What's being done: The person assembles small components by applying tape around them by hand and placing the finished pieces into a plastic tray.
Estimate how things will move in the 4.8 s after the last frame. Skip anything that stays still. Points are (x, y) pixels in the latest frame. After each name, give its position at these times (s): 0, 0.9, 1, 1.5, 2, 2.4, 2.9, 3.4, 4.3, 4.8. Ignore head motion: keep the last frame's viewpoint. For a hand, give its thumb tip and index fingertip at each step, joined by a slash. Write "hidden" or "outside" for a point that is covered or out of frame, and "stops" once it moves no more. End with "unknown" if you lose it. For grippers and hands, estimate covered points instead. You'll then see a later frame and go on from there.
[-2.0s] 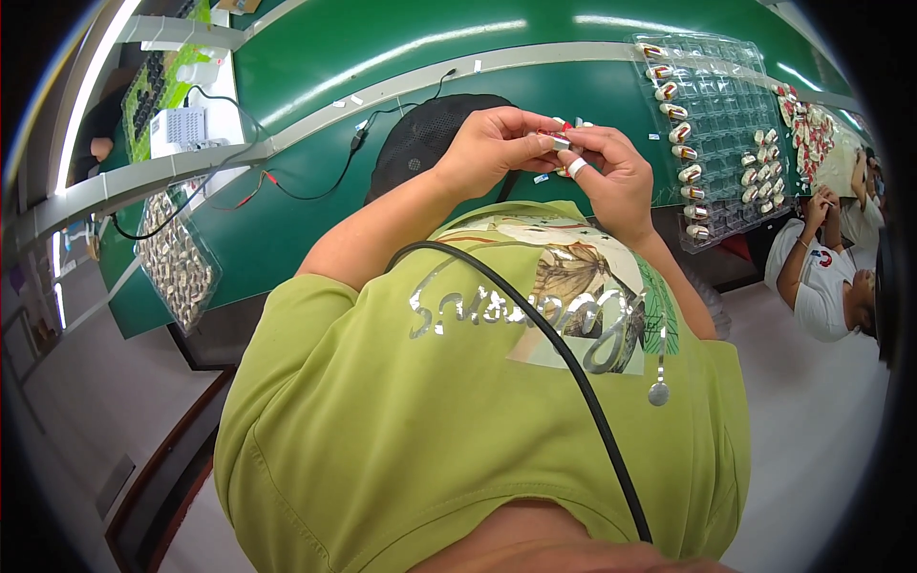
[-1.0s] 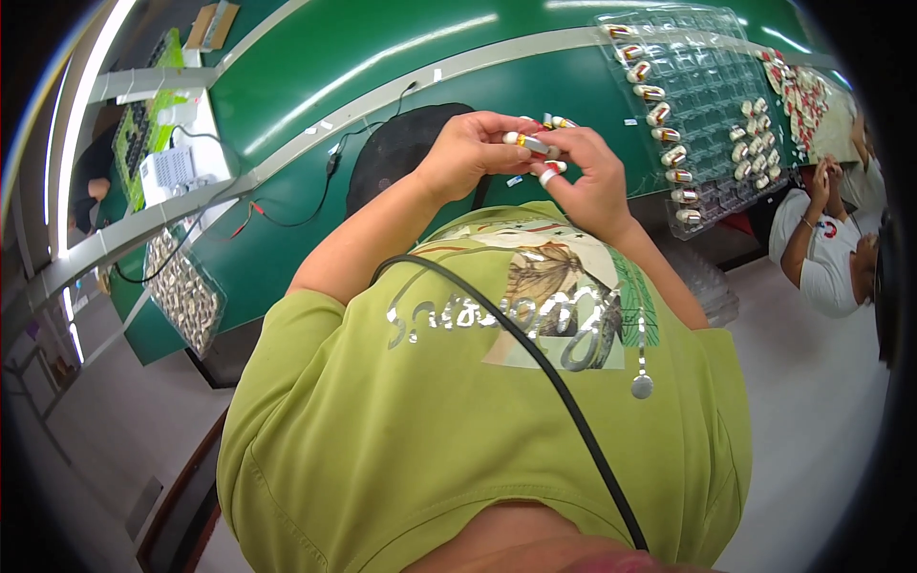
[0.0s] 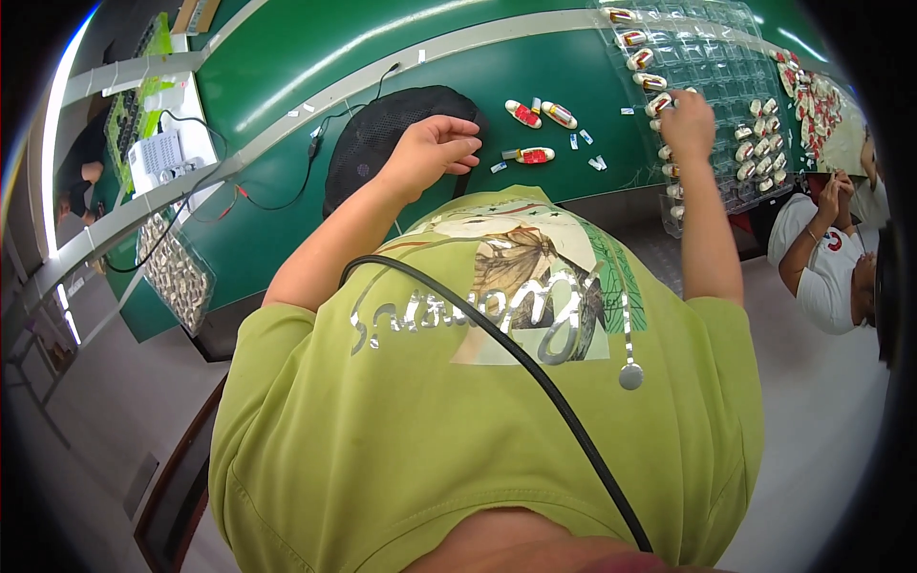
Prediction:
white oval component with battery: (559, 115) (705, 129) (700, 127) (691, 128) stops
white and red oval component: (523, 113) (523, 113) (523, 113) (526, 115) (482, 135) (464, 123) (451, 133) (449, 131) (444, 129) (441, 136)
left hand: (478, 140)/(479, 130) (470, 143)/(471, 134) (470, 143)/(471, 134) (477, 138)/(478, 131) (484, 116)/(490, 123) (493, 132)/(501, 128) (490, 133)/(506, 123) (491, 131)/(500, 120) stops
right hand: (667, 108)/(667, 94) (706, 135)/(706, 120) (706, 134)/(705, 119) (556, 113)/(571, 107) (525, 133)/(516, 120) (510, 140)/(513, 129) (505, 153)/(500, 143) (501, 156)/(496, 147) (514, 143)/(518, 145) (510, 146)/(504, 134)

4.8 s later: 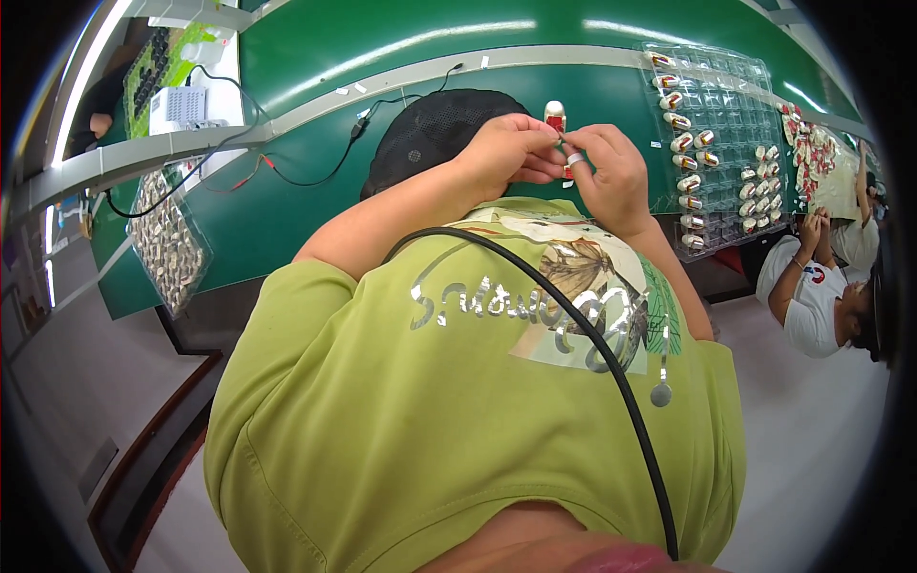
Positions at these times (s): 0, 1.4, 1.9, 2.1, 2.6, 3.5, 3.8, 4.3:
white and red oval component: (555, 119) (542, 168) (559, 154) (557, 154) (555, 152) (576, 144) (591, 140) (591, 154)
left hand: (556, 135)/(553, 130) (551, 164)/(555, 151) (548, 143)/(559, 142) (549, 150)/(562, 142) (550, 154)/(563, 144) (557, 137)/(564, 134) (565, 138)/(573, 129) (576, 153)/(583, 140)
right hand: (573, 151)/(571, 139) (581, 172)/(577, 159) (580, 167)/(576, 156) (581, 169)/(578, 158) (580, 169)/(575, 156) (589, 162)/(581, 144) (586, 156)/(585, 130) (589, 163)/(588, 142)

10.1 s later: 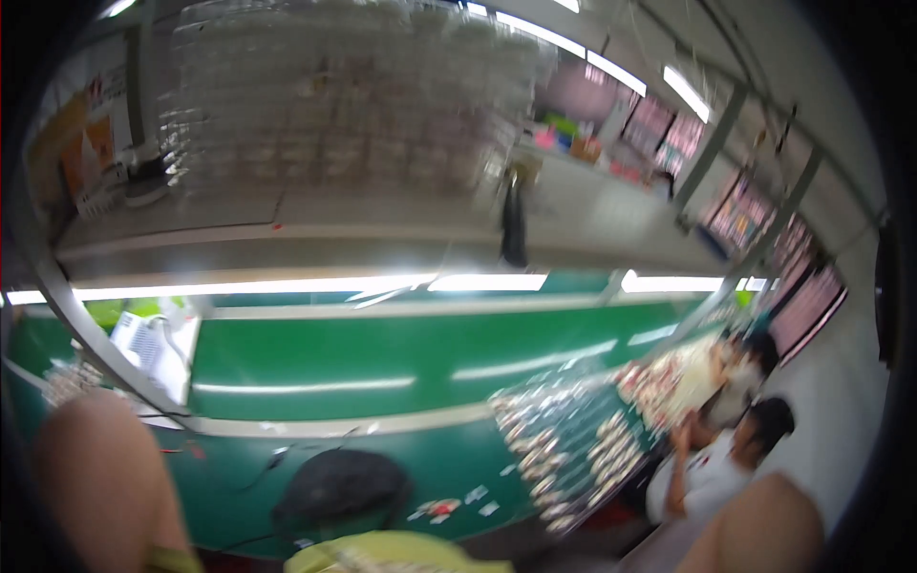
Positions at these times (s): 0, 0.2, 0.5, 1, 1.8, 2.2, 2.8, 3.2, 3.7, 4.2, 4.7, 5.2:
white and red oval component: (444, 507) (444, 507) (444, 507) (444, 507) (448, 493) (445, 493) (425, 465) (420, 469) (420, 475) (424, 472) (427, 472) (422, 489)

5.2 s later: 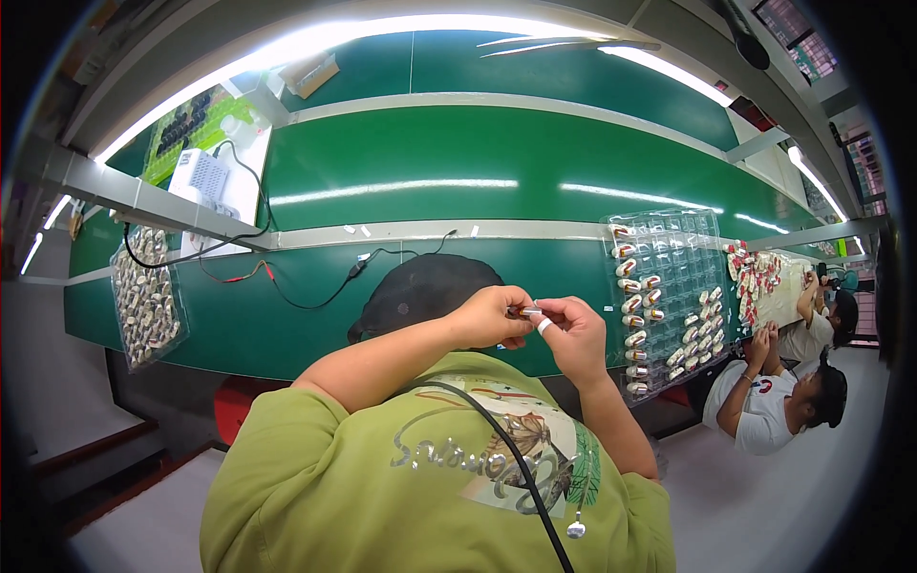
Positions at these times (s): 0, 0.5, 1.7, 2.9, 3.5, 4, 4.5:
white and red oval component: (524, 311) (516, 308) (523, 322) (538, 321) (529, 322) (521, 326) (654, 336)
left hand: (537, 326)/(530, 315) (515, 317)/(517, 302) (519, 326)/(526, 317) (524, 314)/(524, 312) (527, 325)/(529, 316) (523, 330)/(518, 314) (490, 311)/(484, 313)
right hand: (539, 316)/(539, 306) (539, 326)/(541, 321) (542, 338)/(546, 333) (543, 340)/(552, 312) (544, 336)/(546, 318) (535, 343)/(538, 323) (658, 341)/(659, 330)

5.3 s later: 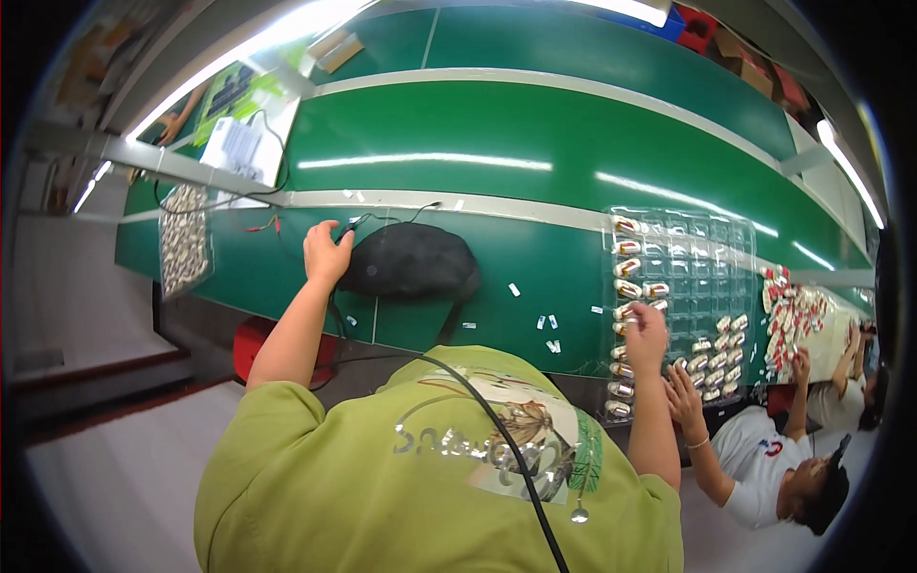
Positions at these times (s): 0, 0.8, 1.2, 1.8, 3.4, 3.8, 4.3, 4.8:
black fabric pouch: (408, 262) (512, 286) (544, 295) (544, 295) (544, 295) (544, 295) (522, 291) (452, 276)
bunch of white and red components: hidden hidden hidden (778, 306) (770, 297) (779, 308) (737, 310) (564, 300)
left hand: (356, 233)/(341, 223) (462, 261)/(458, 261) (498, 266)/(491, 242) (535, 303)/(538, 279) (536, 306)/(540, 285) (544, 305)/(549, 286) (562, 327)/(592, 310) (485, 292)/(517, 277)
right hand: (632, 319)/(633, 308) (555, 303)/(567, 288) (704, 330)/(713, 324) (762, 304)/(785, 305) (757, 301)/(770, 297) (772, 310)/(776, 313) (731, 322)/(734, 303) (555, 302)/(571, 297)

